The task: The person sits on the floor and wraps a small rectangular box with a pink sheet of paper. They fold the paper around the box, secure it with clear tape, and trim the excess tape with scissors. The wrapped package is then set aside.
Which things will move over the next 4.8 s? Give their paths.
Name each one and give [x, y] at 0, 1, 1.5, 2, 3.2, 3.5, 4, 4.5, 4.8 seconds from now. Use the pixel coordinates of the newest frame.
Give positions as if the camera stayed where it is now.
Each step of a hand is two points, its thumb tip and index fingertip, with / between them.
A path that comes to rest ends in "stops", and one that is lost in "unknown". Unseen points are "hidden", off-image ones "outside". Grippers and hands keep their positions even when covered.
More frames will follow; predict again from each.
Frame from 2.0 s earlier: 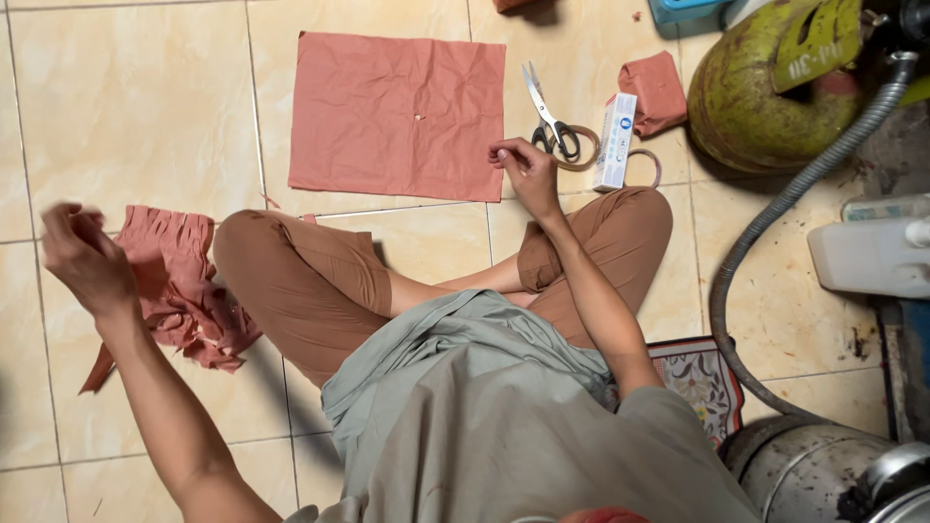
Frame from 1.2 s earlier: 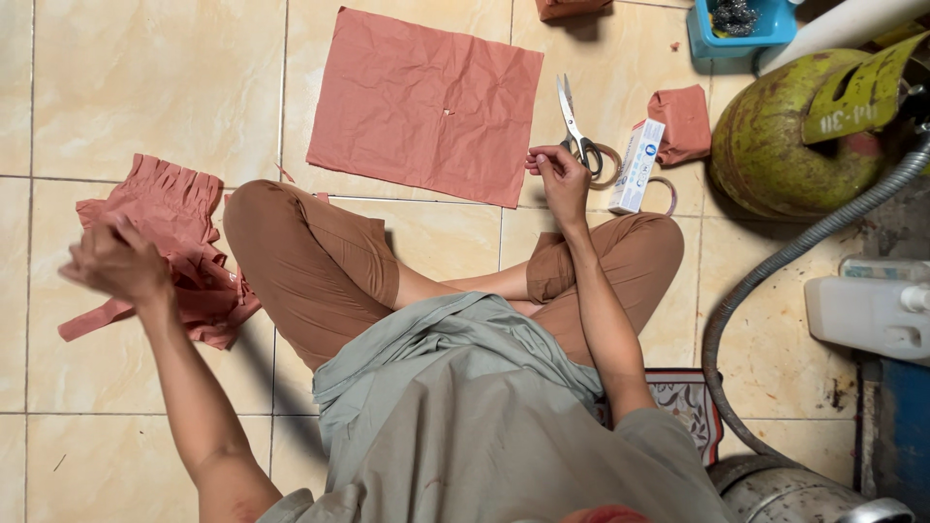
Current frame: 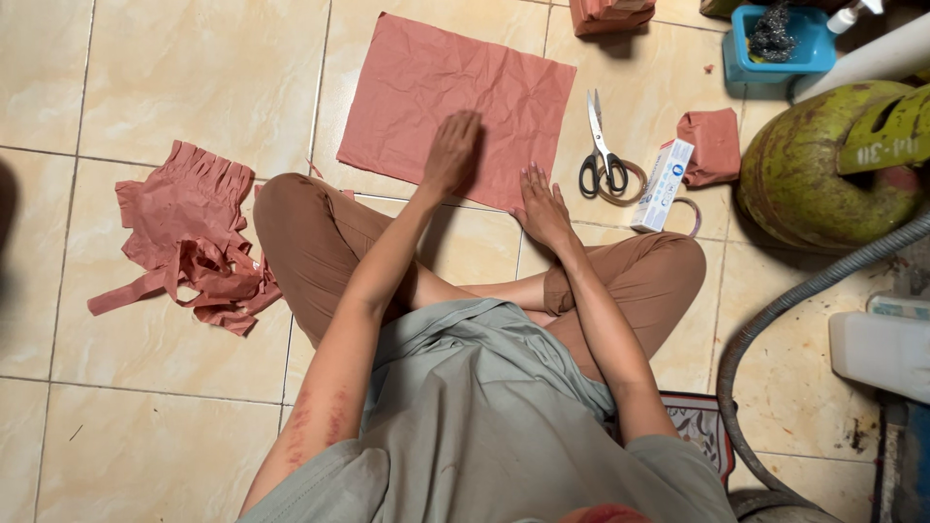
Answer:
pink sheet of wrapping paper: [456, 113] [456, 113] [456, 113] [456, 113] [469, 111] [467, 115] [475, 113] [485, 117] [485, 117]
white Sensodyne toothpaste box: [663, 186] [663, 186] [663, 186] [663, 186] [661, 158] [665, 158] [669, 165] [685, 132] [543, 108]
left hand: [481, 139]/[476, 114] [481, 116]/[489, 104] [166, 163]/[170, 168] [147, 216]/[141, 199] [488, 169]/[478, 133] [493, 170]/[486, 140] [486, 170]/[483, 148] [491, 175]/[488, 168] [497, 190]/[494, 172]
right hand: [511, 213]/[525, 170] [512, 210]/[525, 168] [516, 212]/[526, 169] [519, 206]/[524, 165] [605, 169]/[632, 143] [608, 166]/[635, 140] [645, 164]/[700, 145] [656, 155]/[716, 113] [542, 127]/[574, 75]

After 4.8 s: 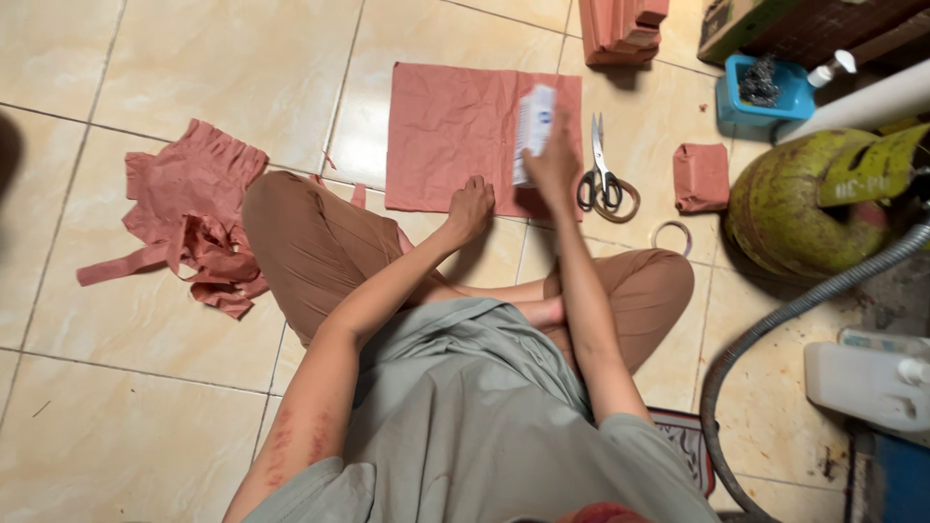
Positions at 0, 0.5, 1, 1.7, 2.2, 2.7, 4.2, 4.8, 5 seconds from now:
white Sensodyne toothpaste box: [533, 134] [490, 131] [490, 127] [509, 126] [444, 128] [424, 124] [407, 128] stops
left hand: [481, 208]/[480, 191] [425, 158]/[410, 138] [408, 159]/[382, 120] [408, 155]/[375, 114] [402, 147]/[365, 115] [403, 146]/[365, 123] [387, 133]/[376, 128] [393, 126]/[391, 114] [403, 131]/[395, 118]
right hand: [530, 151]/[564, 106] [475, 158]/[500, 123] [480, 159]/[500, 126] [486, 163]/[523, 119] [435, 180]/[449, 133] [430, 186]/[424, 129] [421, 183]/[408, 140] [419, 183]/[407, 137] [412, 185]/[411, 139]

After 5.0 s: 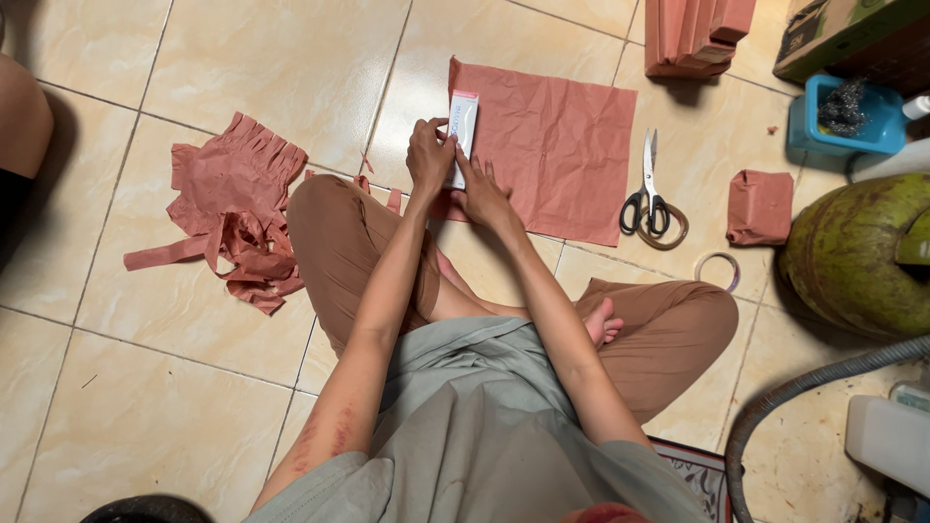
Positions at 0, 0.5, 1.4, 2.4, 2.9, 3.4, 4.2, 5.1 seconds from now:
pink sheet of wrapping paper: [538, 151] [530, 127] [523, 104] [520, 122] [518, 123] [518, 119] [487, 119] [472, 125]
white Sensodyne toothpaste box: [461, 139] [459, 137] [505, 178] [506, 185] [508, 184] [514, 171] hidden hidden
left hand: [452, 137]/[445, 123] [453, 144]/[439, 132] [463, 181]/[477, 159] [467, 199]/[477, 164] [461, 187]/[477, 166] [471, 174]/[467, 165] [464, 176]/[458, 176] [463, 189]/[454, 188]
right hand: [456, 194]/[460, 147] [459, 174]/[464, 149] [544, 220]/[556, 162] [538, 212]/[544, 189] [537, 213]/[547, 191] [549, 194]/[555, 179] [545, 157]/[549, 158] [527, 193]/[517, 163]

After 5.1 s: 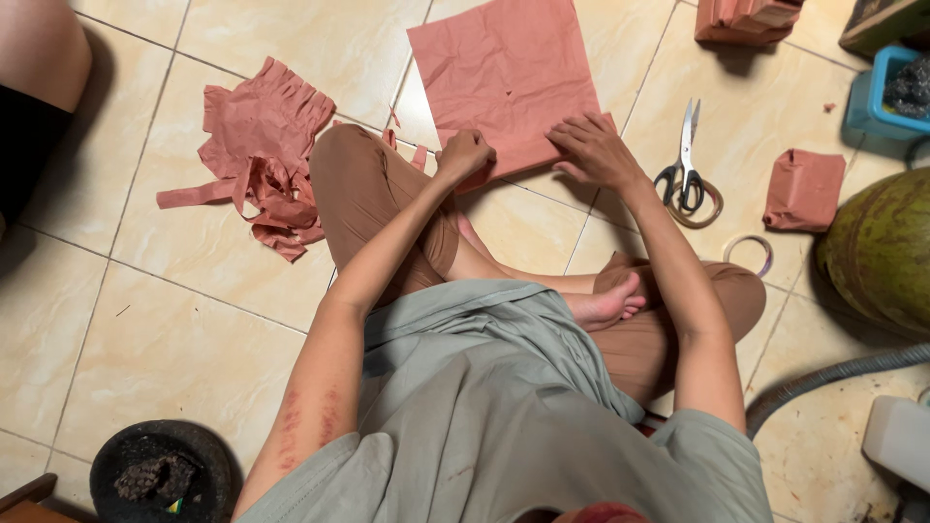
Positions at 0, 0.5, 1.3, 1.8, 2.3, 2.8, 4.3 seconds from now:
pink sheet of wrapping paper: [509, 87] [509, 89] [576, 92] [566, 92] [556, 89] [553, 82] [556, 93]
left hand: [492, 157]/[483, 155] [505, 167]/[520, 148] [520, 159]/[545, 137] [526, 168]/[530, 140] [516, 168]/[516, 136] [516, 155]/[510, 128] [506, 175]/[505, 136]
right hand: [559, 166]/[552, 132] [564, 165]/[553, 136] [576, 183]/[592, 151] [581, 177]/[598, 153] [585, 166]/[594, 144] [584, 145]/[593, 134] [591, 179]/[601, 140]

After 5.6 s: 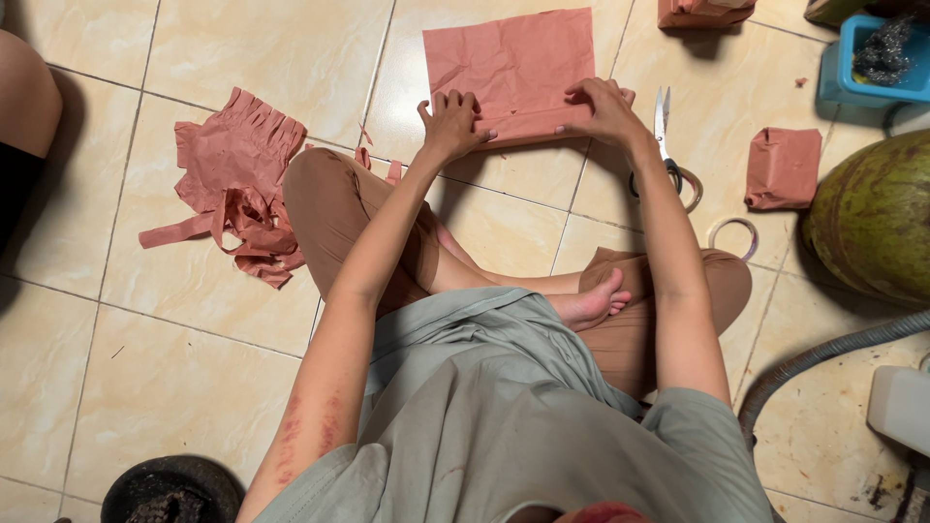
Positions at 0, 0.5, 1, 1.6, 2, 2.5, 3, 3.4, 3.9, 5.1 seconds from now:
pink sheet of wrapping paper: [514, 81] [529, 87] [541, 108] [550, 112] [556, 115] [551, 116] [554, 114] [548, 127] [544, 124] [554, 119]
left hand: [495, 137]/[475, 112] [498, 149]/[505, 130] [494, 154]/[506, 143] [492, 157]/[506, 145] [500, 144]/[513, 136] [498, 140]/[513, 127] [501, 161]/[529, 118] [503, 181]/[520, 133] [500, 162]/[514, 149] [505, 153]/[514, 112]
right hand: [559, 136]/[569, 98] [556, 157]/[562, 123] [567, 187]/[589, 147] [550, 188]/[562, 156] [555, 175]/[568, 145] [560, 168]/[573, 152] [554, 182]/[572, 149] [557, 189]/[572, 149] [558, 175]/[565, 161] [572, 162]/[587, 134]

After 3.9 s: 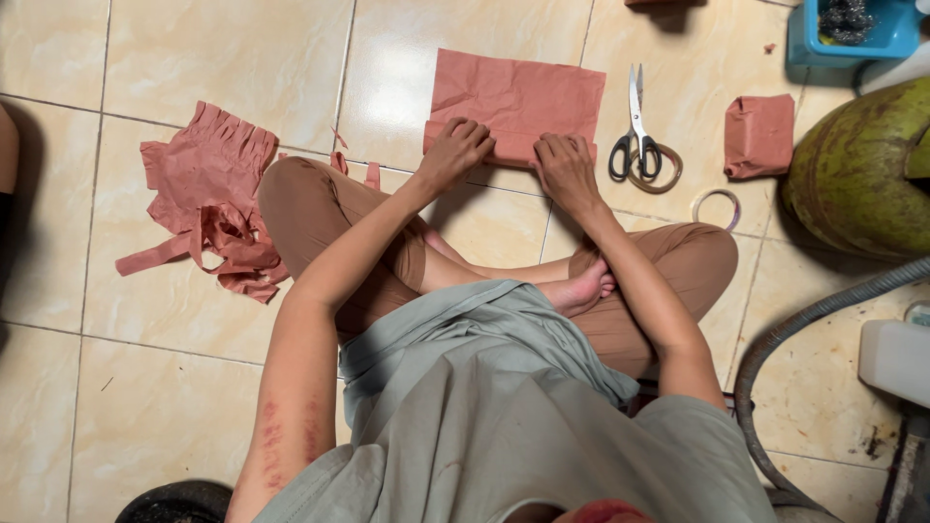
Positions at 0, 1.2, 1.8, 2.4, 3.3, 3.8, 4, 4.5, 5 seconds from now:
left hand: [474, 155]/[487, 140] [479, 145]/[483, 103] [465, 115]/[482, 97] [467, 94]/[480, 54] [469, 138]/[478, 118] [470, 110]/[484, 98] [471, 108]/[483, 97] [471, 100]/[488, 86] [524, 142]/[520, 91]
right hand: [533, 162]/[538, 147] [546, 148]/[557, 119] [558, 134]/[561, 111] [557, 113]/[567, 74] [543, 156]/[543, 119] [552, 126]/[550, 104] [556, 123]/[553, 105] [565, 118]/[545, 93] [526, 133]/[532, 88]

